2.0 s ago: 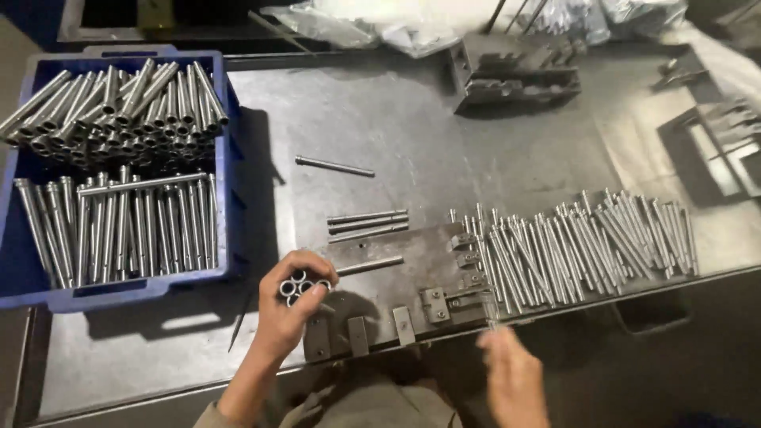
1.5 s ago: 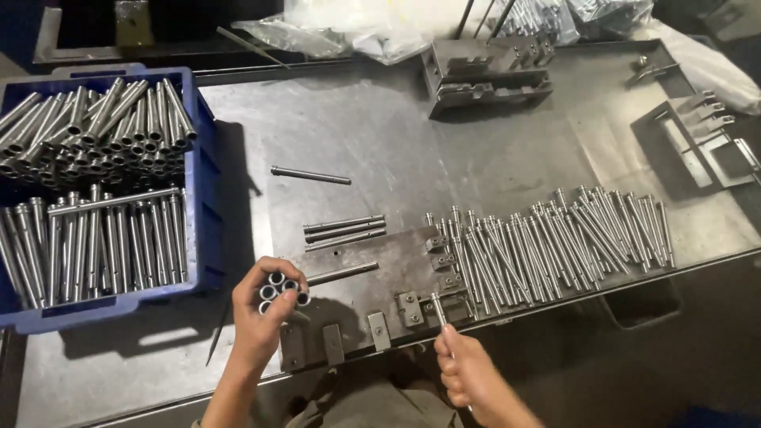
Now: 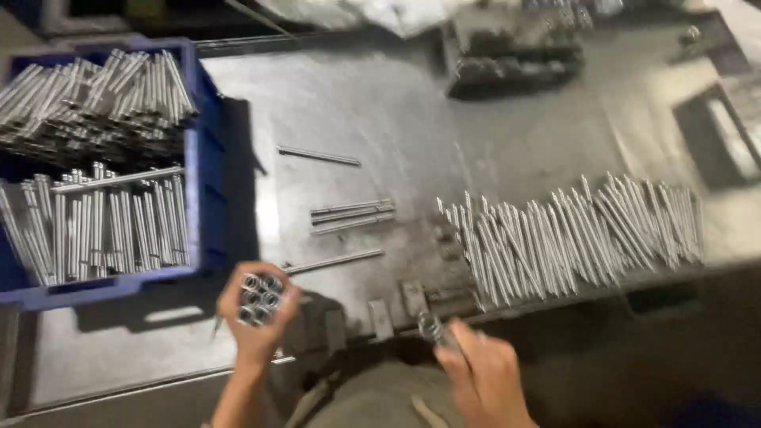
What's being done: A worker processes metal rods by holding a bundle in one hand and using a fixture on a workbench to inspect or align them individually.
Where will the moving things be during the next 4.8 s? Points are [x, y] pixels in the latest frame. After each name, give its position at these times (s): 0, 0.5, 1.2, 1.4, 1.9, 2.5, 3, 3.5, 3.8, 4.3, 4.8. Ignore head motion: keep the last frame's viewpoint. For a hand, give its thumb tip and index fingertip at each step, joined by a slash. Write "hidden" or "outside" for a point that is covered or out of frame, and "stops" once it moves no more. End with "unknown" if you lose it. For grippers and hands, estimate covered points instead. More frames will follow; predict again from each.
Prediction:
first bundle of steel tubes: [259, 298] [256, 296] [273, 286] [270, 293] [262, 282] [254, 289] [260, 289] [272, 295] [265, 289] [282, 302] [250, 304]
steel tube with collar: [442, 338] [455, 332] [334, 200] [349, 201] stops
steel tube with collar: hidden hidden hidden [318, 268] [351, 328] [475, 305] [457, 343] [482, 313] [483, 339] hidden hidden
left hand: [293, 285]/[279, 280] [290, 278]/[275, 273] [313, 277]/[295, 271] [317, 289]/[295, 281] [295, 268]/[295, 269] [278, 268]/[287, 272] [296, 275]/[286, 264] [304, 279]/[297, 280] [304, 279]/[296, 276] [310, 293]/[317, 288] [279, 288]/[304, 268]
right hand: [446, 352]/[446, 329] [450, 314]/[444, 343] [335, 206]/[332, 189] [307, 298]/[302, 265] [357, 336]/[344, 320] [462, 308]/[463, 298] [453, 311]/[447, 338] [481, 316]/[471, 331] [479, 308]/[476, 334] [501, 257]/[519, 238] [320, 404]/[321, 394]

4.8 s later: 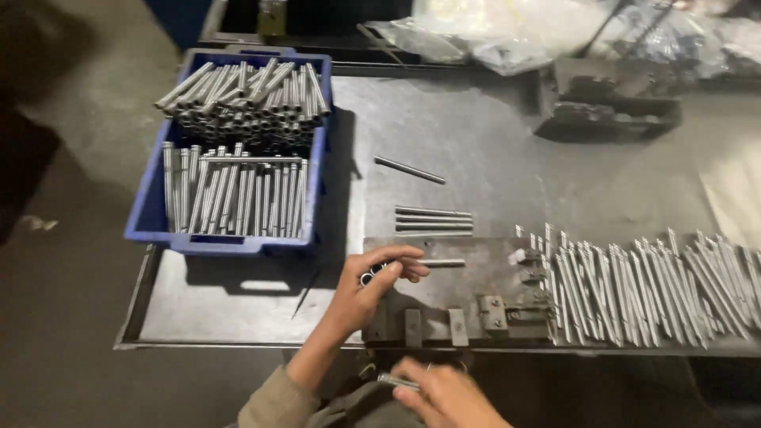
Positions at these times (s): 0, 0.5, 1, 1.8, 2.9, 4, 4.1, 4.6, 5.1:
first bundle of steel tubes: [373, 275] [377, 264] [386, 273] [373, 275] [387, 274] [387, 267] [387, 267] [396, 271] [366, 271]
steel tube with collar: [407, 384] [444, 317] [537, 346] hidden hidden hidden hidden hidden hidden
steel tube with collar: hidden hidden hidden hidden [435, 336] [524, 352] [532, 370] [439, 228] [440, 233]
left hand: [402, 265]/[421, 254] [404, 258]/[408, 266] [407, 268]/[411, 265] [397, 266]/[400, 279] [390, 253]/[412, 259] [378, 255]/[398, 251] [379, 256]/[399, 249] [393, 264]/[415, 241] [363, 244]/[396, 250]
right hand: [396, 390]/[395, 383] [406, 319]/[393, 310] [545, 356]/[520, 365] [585, 291]/[621, 272] [404, 342]/[391, 327] [526, 344]/[514, 370] [532, 345]/[539, 377] [450, 232]/[446, 224] [436, 300]/[427, 319]

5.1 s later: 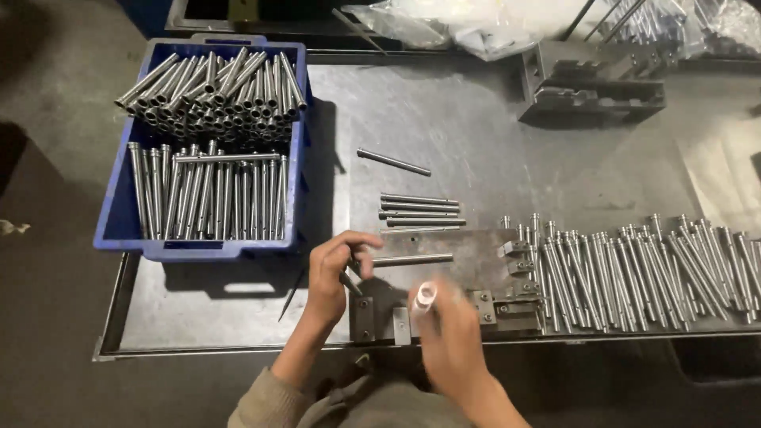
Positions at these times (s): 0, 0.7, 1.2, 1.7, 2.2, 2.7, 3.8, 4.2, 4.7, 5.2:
first bundle of steel tubes: [351, 272] [372, 263] [370, 263] [372, 261] [371, 282] [337, 286] [361, 289] [354, 291] hidden hidden
steel tube with collar: [424, 298] [430, 317] [523, 344] [508, 347] hidden hidden hidden hidden hidden hidden
steel tube with collar: hidden hidden hidden hidden hidden [417, 342] [516, 347] [594, 329] hidden hidden
steel tube with collar: hidden hidden hidden hidden hidden hidden hidden hidden [386, 295] [429, 332]
shiny steel tube: [227, 157] [227, 157] [227, 157] [227, 157] [227, 157] [227, 157] [227, 157] [227, 157] [227, 157] [211, 164]
left hand: [347, 245]/[381, 248] [374, 255]/[399, 256] [368, 252]/[392, 259] [369, 247]/[388, 241] [369, 260]/[401, 238] [325, 258]/[365, 256] [360, 268]/[390, 269] [346, 271]/[381, 271] [379, 285]/[371, 213] [234, 175]/[239, 165]
right hand: [423, 299]/[415, 317] [398, 326]/[394, 327] [525, 346]/[505, 363] [504, 356]/[513, 377] [461, 269]/[469, 244] [411, 341]/[402, 326] [519, 340]/[508, 367] [587, 314]/[576, 345] [367, 298]/[359, 295] [401, 335]/[392, 318]

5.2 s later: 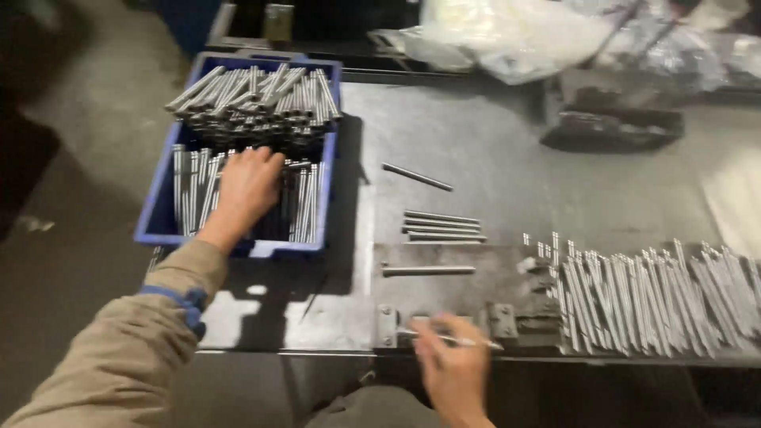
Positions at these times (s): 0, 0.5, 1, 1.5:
steel tube with collar: [449, 339] [446, 341] [581, 354] [536, 363]
shiny steel tube: [249, 169] [231, 173] [233, 191] [245, 195]
left hand: [267, 179]/[273, 170] [275, 191]/[217, 166] [281, 201]/[225, 163] [299, 196]/[236, 170]
right hand: [422, 340]/[413, 323] [407, 346]/[404, 333] [575, 364]/[569, 359] [536, 348]/[535, 381]

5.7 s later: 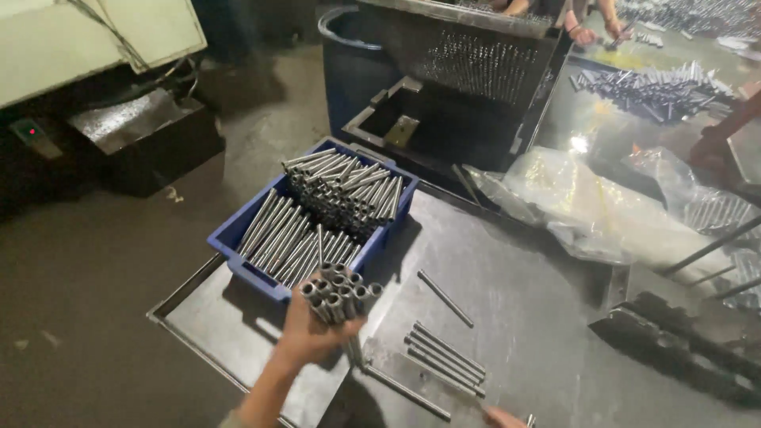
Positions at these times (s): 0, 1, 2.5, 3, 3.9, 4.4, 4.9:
second bundle of steel tubes: [338, 294] [365, 403] [363, 387] [368, 381] [364, 387] [358, 387] [375, 371]
left hand: [364, 328]/[352, 290] outside/[388, 384] [378, 413]/[379, 380] [381, 410]/[387, 379] [381, 415]/[383, 384] [379, 420]/[382, 387] [385, 423]/[388, 381]
right hand: [463, 423]/[463, 394] outside outside outside outside outside outside

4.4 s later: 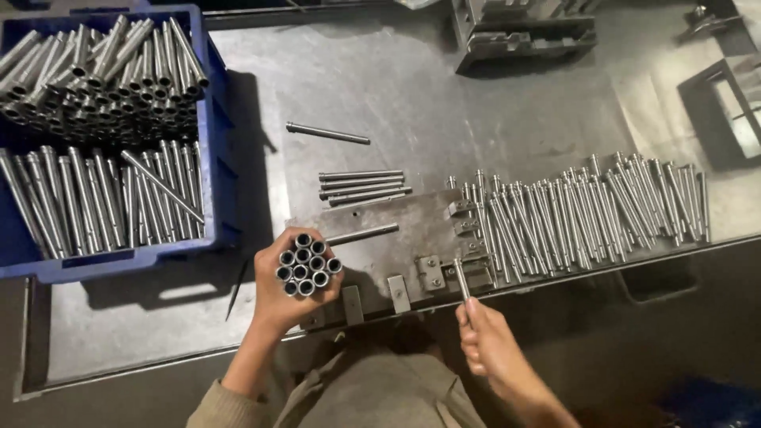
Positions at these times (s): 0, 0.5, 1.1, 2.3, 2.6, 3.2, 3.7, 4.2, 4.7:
second bundle of steel tubes: [304, 264] [309, 239] [296, 247] [302, 241] [288, 261] [291, 267] [284, 241] [310, 267] [300, 259]
steel tube with collar: hidden hidden [345, 363] [472, 317] [566, 243] hidden hidden hidden hidden
steel tube with collar: hidden hidden hidden hidden hidden [406, 267] [374, 302] [493, 298] [473, 302]
left hand: [343, 271]/[326, 246] [350, 269]/[328, 237] [332, 256]/[316, 233] [339, 243]/[321, 224] [333, 257]/[311, 241] [329, 264]/[314, 248] [318, 246]/[301, 228] [342, 268]/[329, 242] [336, 258]/[318, 238]
right hand: [473, 295]/[467, 321] [541, 228]/[578, 212] [351, 359]/[336, 349] [467, 289]/[468, 318] [552, 246]/[554, 247] [371, 281]/[363, 283] [354, 308]/[327, 299] [500, 309]/[479, 315] [472, 292]/[470, 320]

